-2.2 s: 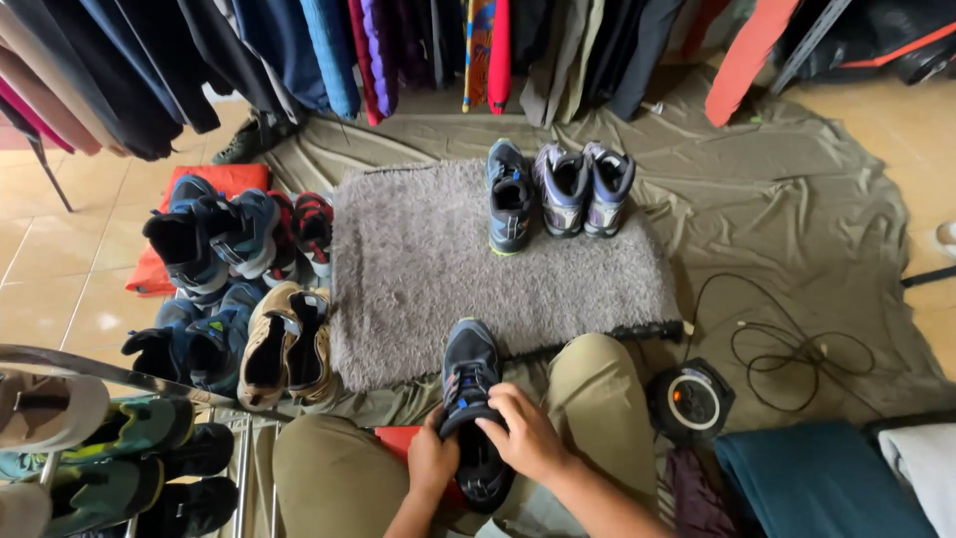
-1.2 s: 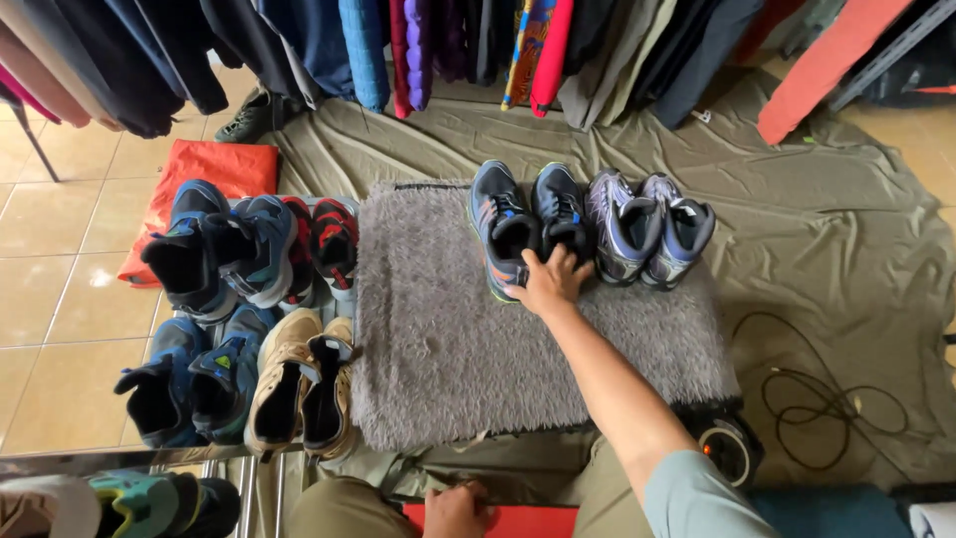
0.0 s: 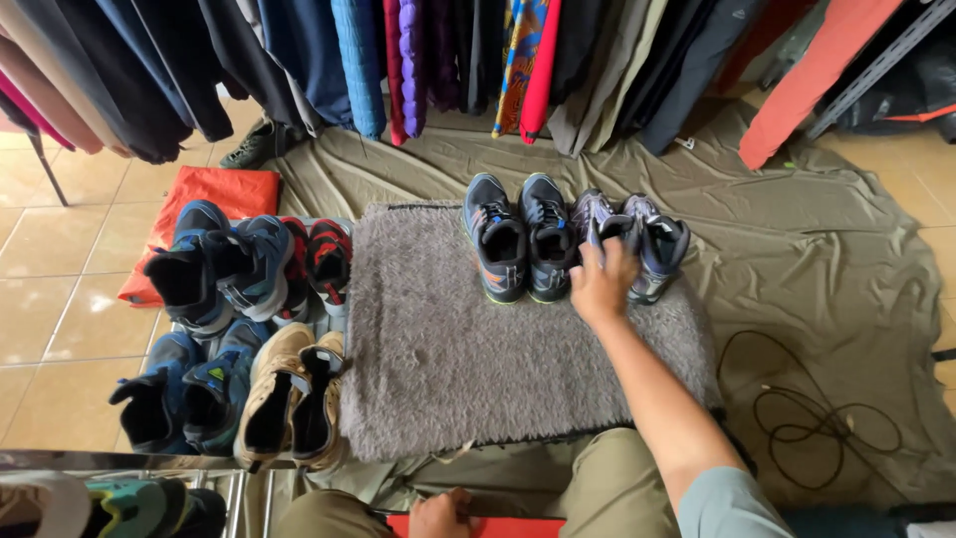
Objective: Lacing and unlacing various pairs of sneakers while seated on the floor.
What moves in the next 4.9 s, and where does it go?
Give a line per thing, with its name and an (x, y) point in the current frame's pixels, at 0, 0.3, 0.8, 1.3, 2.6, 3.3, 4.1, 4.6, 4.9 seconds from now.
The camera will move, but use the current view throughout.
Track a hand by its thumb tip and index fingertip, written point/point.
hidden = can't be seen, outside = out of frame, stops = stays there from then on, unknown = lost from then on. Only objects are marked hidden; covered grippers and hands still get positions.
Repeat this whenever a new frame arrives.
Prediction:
purple-grey hiking sneaker: (600, 236) (605, 241) (609, 287) (448, 455) (449, 490) (415, 410) (407, 381) stops
purple-grey hiking sneaker: (656, 247) (660, 238) (679, 308) (531, 464) outside (528, 490) (501, 504) (508, 503) (516, 524)
left hand: (477, 519)/(467, 503) (468, 514)/(461, 490) (475, 502)/(464, 481) (443, 506)/(428, 480) (406, 523)/(406, 498) (388, 437)/(381, 429) (485, 483)/(472, 468) (489, 480)/(479, 457) (503, 531)/(505, 493)
right hand: (575, 269)/(583, 248) (607, 294)/(623, 263) (606, 341)/(635, 330) outside/(478, 520) outside (532, 507)/(556, 467) (517, 522)/(509, 503) (506, 512)/(514, 514) outside/(579, 506)

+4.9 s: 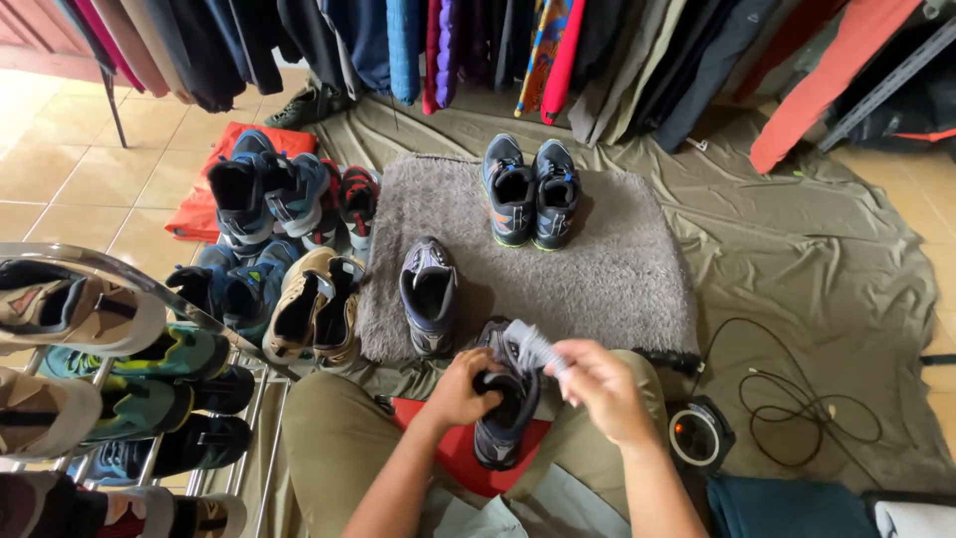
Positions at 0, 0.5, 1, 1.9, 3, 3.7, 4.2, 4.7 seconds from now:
purple-grey hiking sneaker: (505, 396) (501, 427) stops
light grey shoelace: (532, 347) (548, 368) (526, 386) (508, 409) (475, 400) (553, 417) (566, 427) (594, 432)
left hand: (494, 398)/(499, 372) (550, 367)/(557, 352) (527, 396)/(516, 374) (510, 436)/(508, 400) (493, 437)/(481, 384) (475, 438)/(482, 423) (387, 469)/(391, 444) (313, 440)/(322, 427)
right hand: (566, 377)/(554, 350) (550, 404)/(547, 390) (559, 417)/(561, 392) (594, 433)/(592, 412) (505, 436)/(499, 446) (683, 399)/(666, 409) (809, 417)/(797, 416) (892, 447)/(874, 436)

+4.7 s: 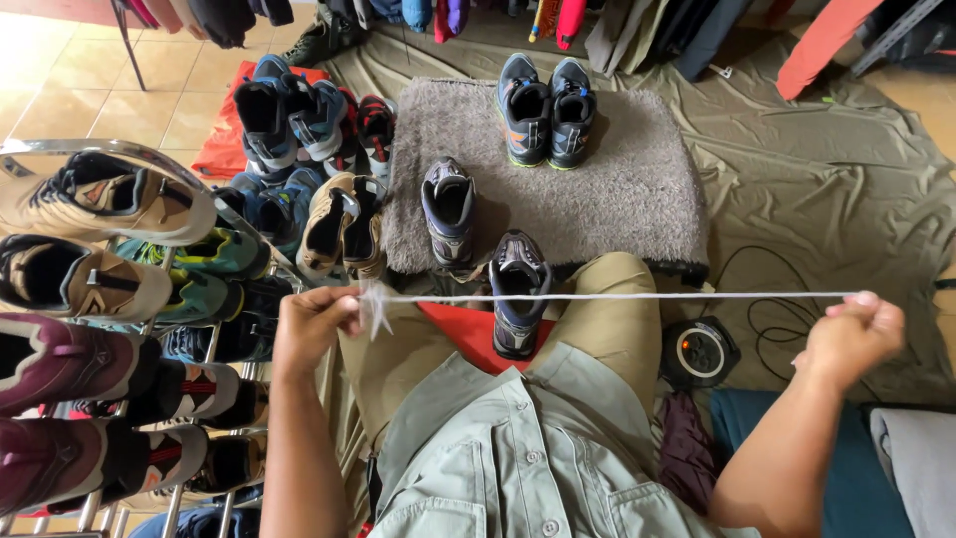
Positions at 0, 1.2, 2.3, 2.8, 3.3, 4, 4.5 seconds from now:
light grey shoelace: (597, 296) (634, 295) (560, 277) (627, 277) (589, 312) (553, 283) (545, 289)
left hand: (353, 301)/(359, 293) (442, 294)/(439, 300) (415, 254)/(434, 247) (415, 293)/(423, 293) (543, 302)/(536, 302) (495, 324)/(509, 307) (511, 272)/(512, 261)
right hand: (869, 307)/(854, 298) (856, 302)/(860, 305) (595, 283)/(595, 286) (828, 275)/(827, 276) (529, 319)/(523, 273) (546, 252)/(540, 249) (547, 265)/(546, 268)

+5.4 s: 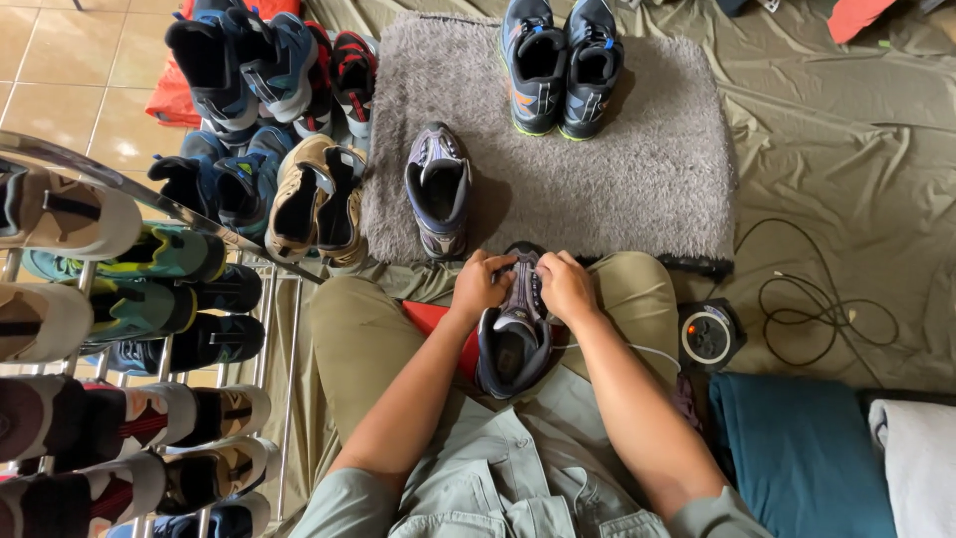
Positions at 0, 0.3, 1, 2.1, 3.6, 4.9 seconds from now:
purple-grey hiking sneaker: (515, 323) (515, 327) (517, 332) (517, 335) (512, 329) (531, 338)
light grey shoelace: (547, 311) (549, 311) (541, 306) (543, 299) (440, 266) (586, 310)
left hand: (512, 277)/(516, 261) (515, 278)/(517, 270) (513, 282)/(512, 277) (516, 271)/(514, 266) outside (371, 246)/(380, 256)
right hand: (538, 272)/(541, 274) (537, 273)/(540, 274) (540, 272)/(539, 270) (531, 279)/(534, 275) (528, 288)/(512, 267) (830, 351)/(832, 343)

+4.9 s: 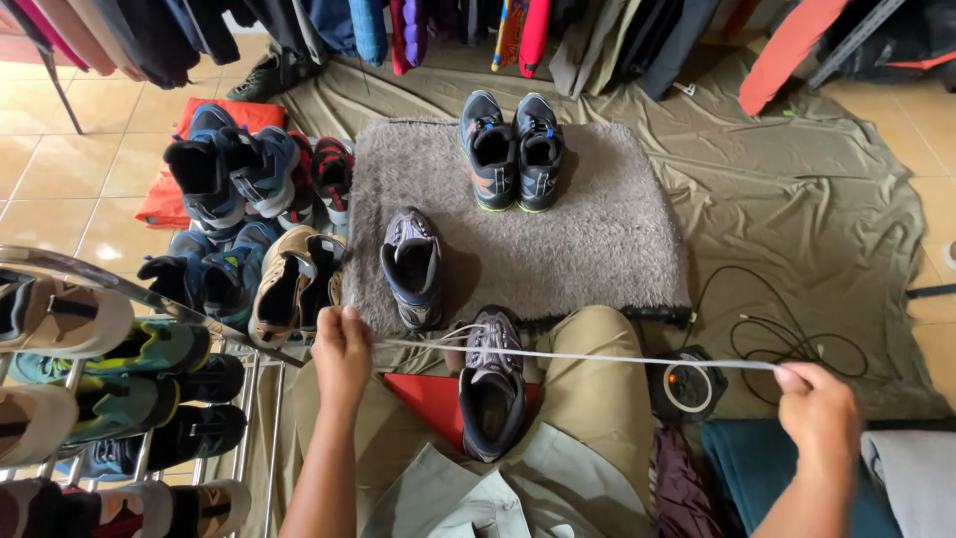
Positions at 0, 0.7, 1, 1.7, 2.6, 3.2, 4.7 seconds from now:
purple-grey hiking sneaker: (491, 381) (491, 381) (491, 381) (491, 381) (491, 381) (491, 381) (579, 395)
light grey shoelace: (553, 356) (533, 327) (533, 330) (621, 361) (495, 366) (548, 303) (576, 348)
left hand: (350, 311)/(359, 320) (528, 326)/(532, 343) (532, 335)/(533, 351) (506, 389)/(510, 391) (477, 346)/(472, 343) (424, 349)/(399, 316) (530, 397)/(535, 374)
right hand: (782, 375)/(783, 368) (545, 332)/(549, 300) (537, 332)/(535, 325) (867, 281)/(871, 289) (505, 335)/(503, 323) (760, 213)/(760, 216) (615, 359)/(607, 370)

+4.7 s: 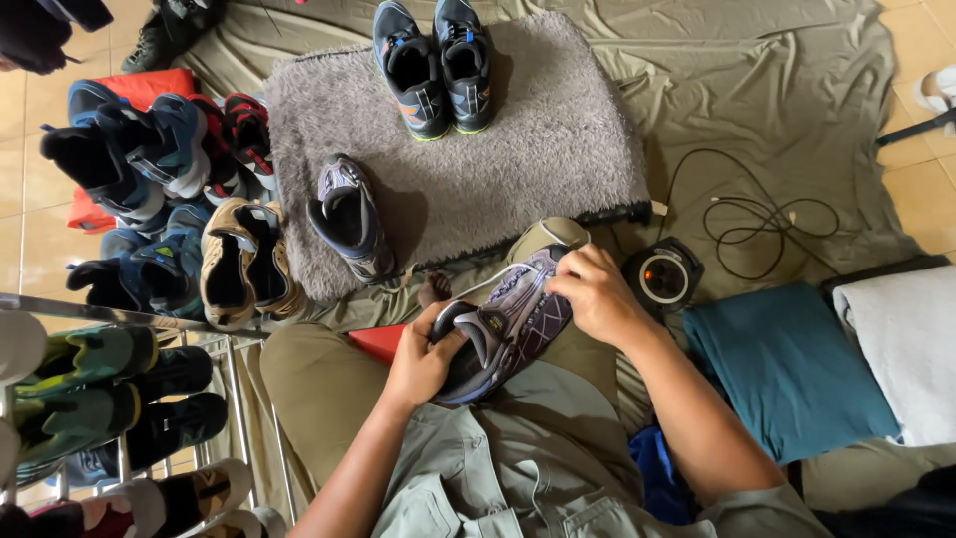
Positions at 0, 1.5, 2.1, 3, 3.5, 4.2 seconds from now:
purple-grey hiking sneaker: (503, 329) (524, 342) (508, 340) (551, 356) stops
light grey shoelace: (515, 276) (564, 283) (564, 298) (581, 309) (577, 295) (678, 283)
left hand: (471, 335)/(474, 311) (505, 361)/(495, 320) (537, 289)/(500, 285) (583, 298)/(552, 251) (580, 290)/(565, 290) (583, 321)/(560, 278)
right hand: (556, 280)/(550, 292) (648, 414)/(646, 407) (544, 321)/(555, 321) (637, 327)/(635, 304) (577, 297)/(577, 292) outside

